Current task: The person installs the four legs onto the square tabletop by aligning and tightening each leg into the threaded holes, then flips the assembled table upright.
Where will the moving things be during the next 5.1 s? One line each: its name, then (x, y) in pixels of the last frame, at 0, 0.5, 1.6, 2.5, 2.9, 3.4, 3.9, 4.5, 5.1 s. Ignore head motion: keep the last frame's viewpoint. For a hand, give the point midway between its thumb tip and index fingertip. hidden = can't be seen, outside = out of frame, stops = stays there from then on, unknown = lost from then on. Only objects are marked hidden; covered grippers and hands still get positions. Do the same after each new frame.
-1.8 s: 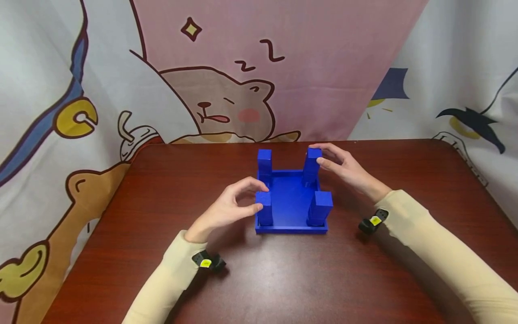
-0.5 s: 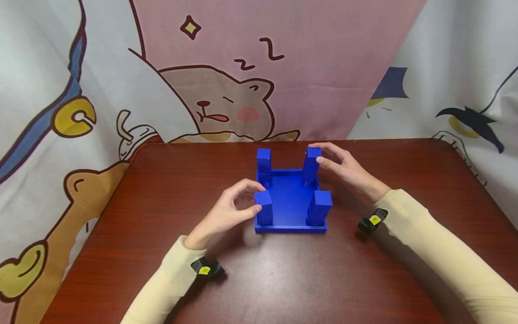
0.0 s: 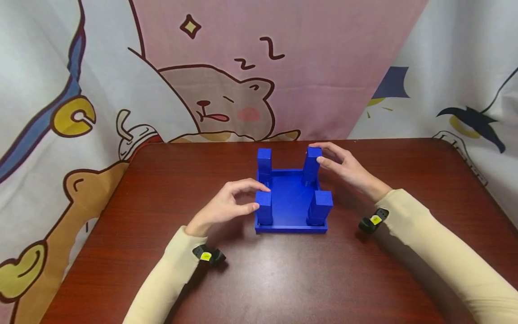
blue square tabletop with attached legs: (291, 201) (291, 201) (295, 200) (296, 192) (297, 186) (303, 174) (307, 165) (298, 170) (287, 163)
blue square table leg: (265, 208) (264, 208) (269, 203) (265, 178) (258, 164) (258, 144) (266, 132) hidden hidden
left hand: (270, 199) (269, 200) (277, 194) (269, 155) (254, 142) (254, 139) (274, 173) (266, 164) (256, 156)
right hand: (321, 152) (321, 152) (334, 167) (330, 188) (331, 177) (342, 155) (347, 145) (337, 151) (327, 159)

